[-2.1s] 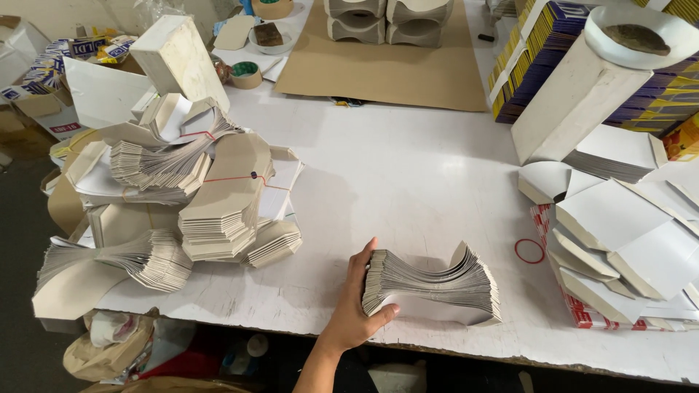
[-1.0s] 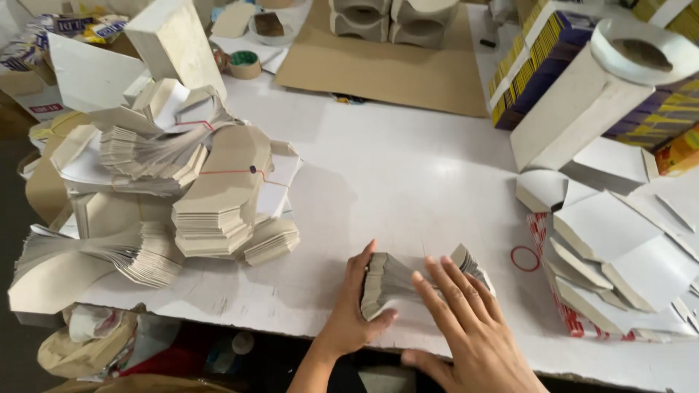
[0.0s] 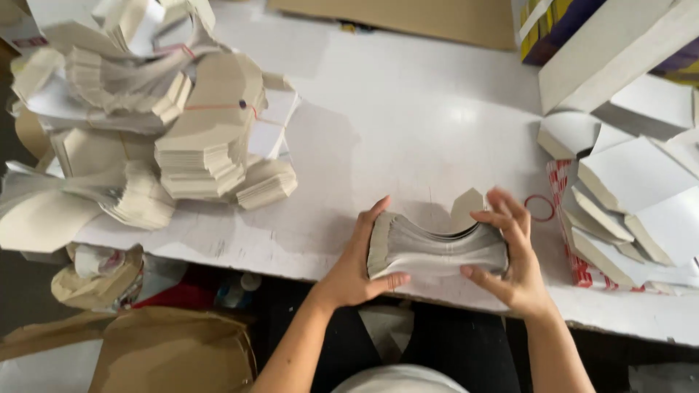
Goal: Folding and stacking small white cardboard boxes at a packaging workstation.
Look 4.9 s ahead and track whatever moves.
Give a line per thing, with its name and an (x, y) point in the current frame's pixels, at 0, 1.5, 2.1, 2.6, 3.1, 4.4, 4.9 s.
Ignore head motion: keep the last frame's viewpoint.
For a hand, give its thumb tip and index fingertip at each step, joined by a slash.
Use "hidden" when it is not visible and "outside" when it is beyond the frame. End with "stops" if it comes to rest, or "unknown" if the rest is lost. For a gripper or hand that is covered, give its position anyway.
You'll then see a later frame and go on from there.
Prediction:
stack of white cardboard box blanks: (437, 247) (461, 243) (486, 223) (501, 229) stops
bunch of folded white cardboard box blanks: hidden hidden hidden (407, 254) (421, 287) (393, 259) (448, 320)
left hand: (412, 286)/(385, 202) (427, 231)/(384, 159) (428, 186)/(398, 134) (359, 236)/(409, 220) (370, 330)/(407, 278) (382, 287)/(383, 231) (447, 372)/(454, 286)
right hand: (461, 272)/(476, 216) (493, 245)/(507, 232) (497, 268)/(494, 245) (419, 339)/(439, 320) (436, 238)/(460, 210) (412, 313)/(433, 322) (466, 248)/(497, 212)

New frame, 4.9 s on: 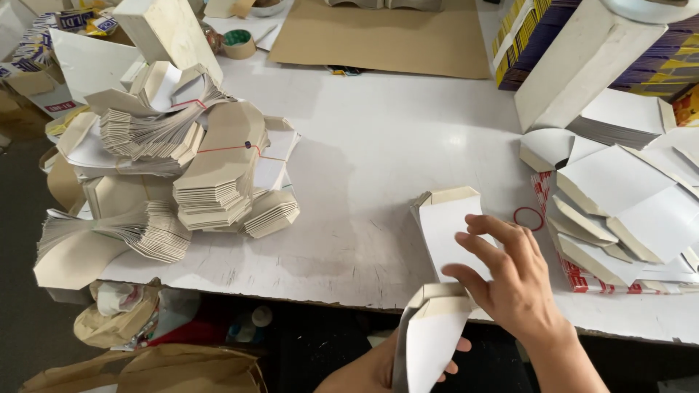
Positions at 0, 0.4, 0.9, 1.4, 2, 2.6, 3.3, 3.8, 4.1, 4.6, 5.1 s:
bunch of folded white cardboard box blanks: (430, 341) (420, 342) (412, 348) (413, 353) (357, 307) (352, 304) (368, 297) (420, 341) (410, 333) (412, 356) (414, 339)
left hand: (426, 389)/(439, 307) (404, 373)/(428, 320) (420, 373)/(443, 333) (395, 369)/(435, 324) (349, 332)/(371, 258) (300, 297)/(377, 256) (335, 290)/(378, 255) (430, 368)/(445, 304) (391, 372)/(429, 313) outside/(435, 326) (398, 352)/(427, 282)
right hand: (441, 269)/(462, 232) (411, 311)/(416, 266) (394, 323)/(400, 277) (396, 332)/(397, 290) (382, 365)/(380, 339) (462, 313)/(462, 288) (438, 337)/(457, 334) (427, 303)/(431, 270) (436, 291)/(425, 256) (445, 301)/(430, 271) (468, 339)/(474, 285)

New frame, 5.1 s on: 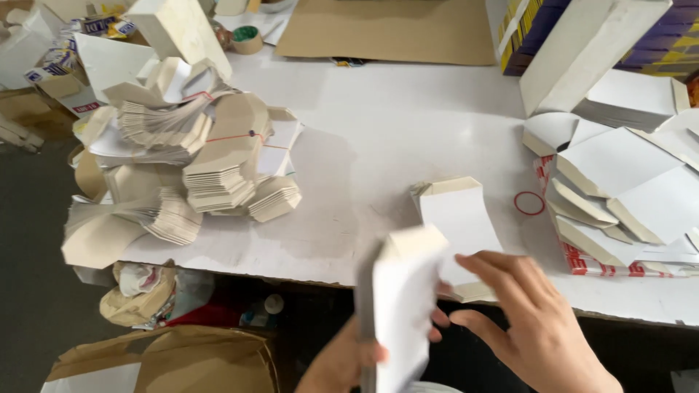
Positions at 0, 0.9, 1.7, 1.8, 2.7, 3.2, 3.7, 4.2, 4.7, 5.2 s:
bunch of folded white cardboard box blanks: (402, 311) (396, 239) (395, 240) (388, 227) (446, 284) (448, 296) (407, 238) (385, 239) (448, 293) (426, 278)
left hand: (381, 319)/(419, 259) (366, 232)/(405, 219) (391, 241)/(422, 224) (384, 235)/(406, 211) (438, 289)/(462, 276) (451, 314)/(468, 308) (416, 248)/(424, 217) (369, 234)/(398, 218) (437, 307)/(470, 282) (406, 263)/(455, 274)
right hand: (458, 314)/(465, 262) (400, 310)/(428, 305) (423, 273)/(429, 222) (398, 332)/(397, 280) (461, 237)/(485, 211) (458, 253)/(462, 219) (410, 343)/(415, 297) (459, 305)/(469, 294) (480, 209)/(494, 186) (443, 234)/(459, 210)

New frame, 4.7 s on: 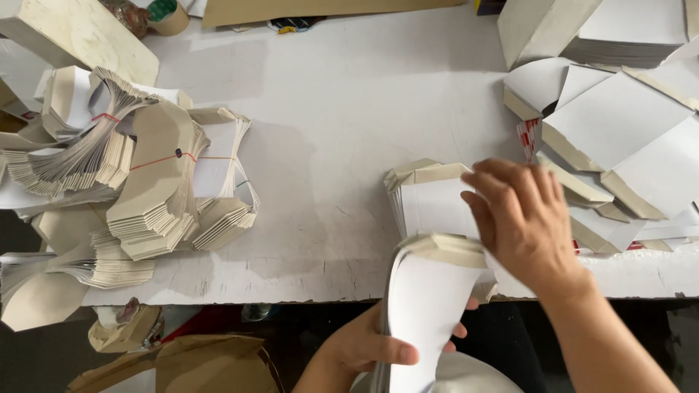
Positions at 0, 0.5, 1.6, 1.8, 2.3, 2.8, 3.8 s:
bunch of folded white cardboard box blanks: (426, 314) (400, 300) (356, 254) (348, 258) (360, 266) (419, 324) (399, 346)
left hand: (410, 347)/(453, 288) (369, 300)/(434, 285) (340, 281)/(377, 216) (338, 276)/(375, 225) (351, 276)/(384, 242) (402, 372)/(454, 298) (373, 386)/(434, 322)
right hand: (458, 206)/(471, 180) (417, 242)/(433, 209) (396, 385)/(388, 315) (401, 382)/(400, 325) (421, 323)/(439, 320) (445, 209)/(444, 185) (436, 270)/(422, 238)

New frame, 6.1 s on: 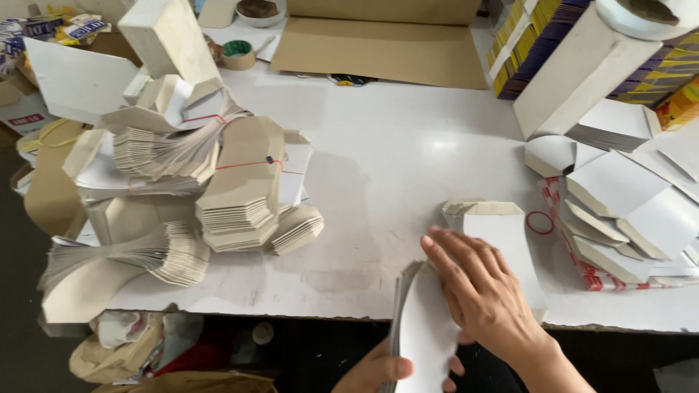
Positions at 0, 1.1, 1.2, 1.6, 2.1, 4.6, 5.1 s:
bunch of folded white cardboard box blanks: (424, 333) (437, 272) (437, 272) (478, 311) (416, 282) (264, 309) (385, 285)
left hand: (409, 358)/(437, 318) (446, 273)/(429, 240) (457, 276)/(437, 242) (453, 316)/(453, 281) (438, 312)/(425, 252) (330, 261)/(305, 215) (391, 294)/(372, 245)
right hand: (443, 277)/(430, 238) (470, 329)/(483, 329) (454, 331)/(457, 322) (473, 279)/(473, 245) (439, 342)/(454, 318) (653, 279)/(650, 240) (487, 341)/(492, 319)

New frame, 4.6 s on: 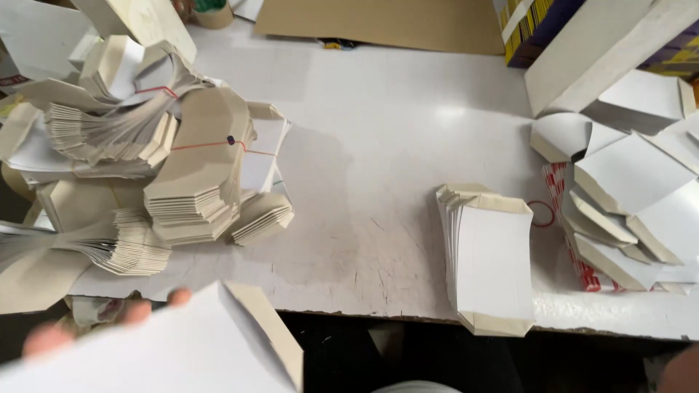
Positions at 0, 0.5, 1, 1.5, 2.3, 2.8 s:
bunch of folded white cardboard box blanks: (180, 355) (355, 297) (361, 280) (411, 350) (385, 315) (416, 305)
left hand: (261, 298)/(254, 219) (357, 315)/(346, 245) (336, 288)/(377, 253) (388, 381)/(423, 333) (358, 334)/(403, 260) (409, 343)/(427, 298)
right hand: (682, 313)/(682, 259) (474, 345)/(482, 320) (437, 345)/(467, 342) (406, 287)/(412, 249) (483, 365)/(486, 324) (439, 380)/(460, 368)

